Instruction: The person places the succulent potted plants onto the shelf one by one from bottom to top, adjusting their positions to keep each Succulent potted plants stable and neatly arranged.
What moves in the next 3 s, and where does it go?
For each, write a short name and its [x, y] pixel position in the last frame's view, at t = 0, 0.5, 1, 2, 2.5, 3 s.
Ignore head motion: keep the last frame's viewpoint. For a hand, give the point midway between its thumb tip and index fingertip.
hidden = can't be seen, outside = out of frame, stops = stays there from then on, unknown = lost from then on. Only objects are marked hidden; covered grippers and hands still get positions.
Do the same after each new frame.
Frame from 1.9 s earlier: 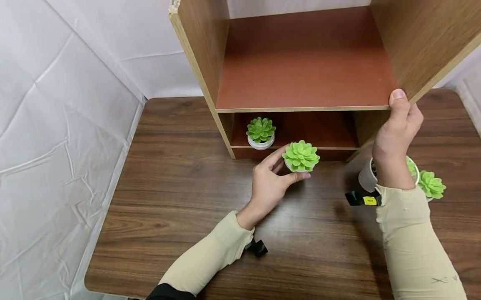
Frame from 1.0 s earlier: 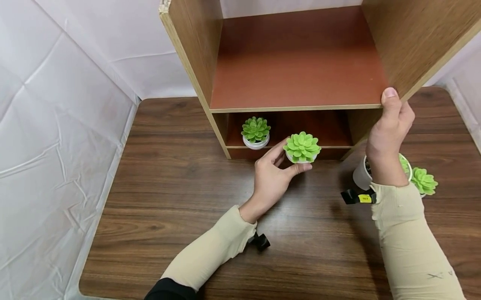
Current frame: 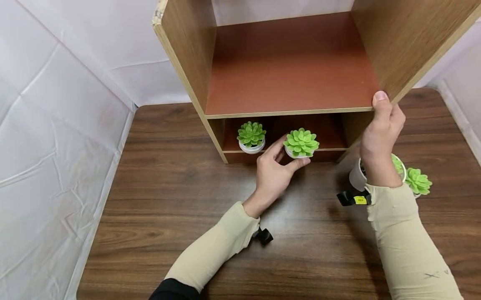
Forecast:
small succulent in white pot: [301, 144] [302, 141] [302, 139] [308, 138] [307, 136] hidden

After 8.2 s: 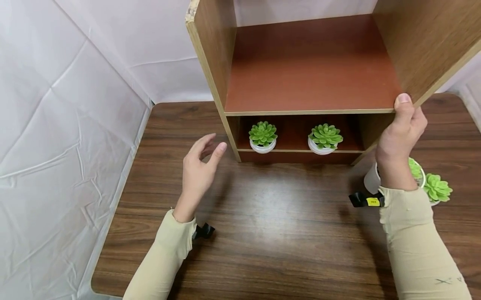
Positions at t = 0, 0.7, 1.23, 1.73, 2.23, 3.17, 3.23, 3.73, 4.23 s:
left hand: [224, 140] [225, 99] [231, 79] [231, 83] [232, 85] [231, 84] [231, 85] [233, 90] [227, 97]

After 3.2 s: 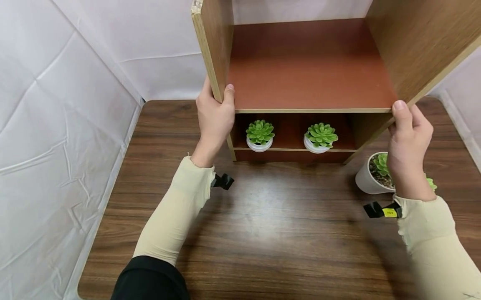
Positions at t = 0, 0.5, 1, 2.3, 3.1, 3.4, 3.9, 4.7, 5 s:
left hand: [231, 82] [232, 88] [226, 94] [230, 96] stops
right hand: [389, 104] [441, 134] unknown

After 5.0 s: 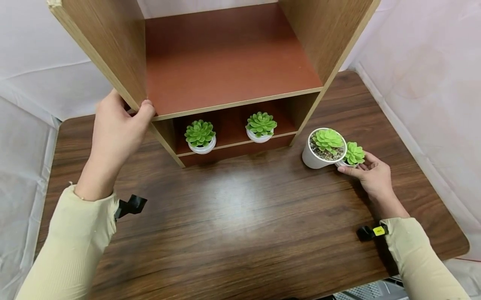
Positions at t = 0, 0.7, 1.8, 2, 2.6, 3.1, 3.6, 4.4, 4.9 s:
small succulent in white pot: [352, 156] [357, 156] [369, 150] [373, 149] [373, 147] [362, 146] [343, 142] [312, 137] [296, 124]
right hand: [344, 158] [351, 158] [361, 154] [365, 154] [365, 153] [355, 151] [338, 149] [312, 142] [297, 133]

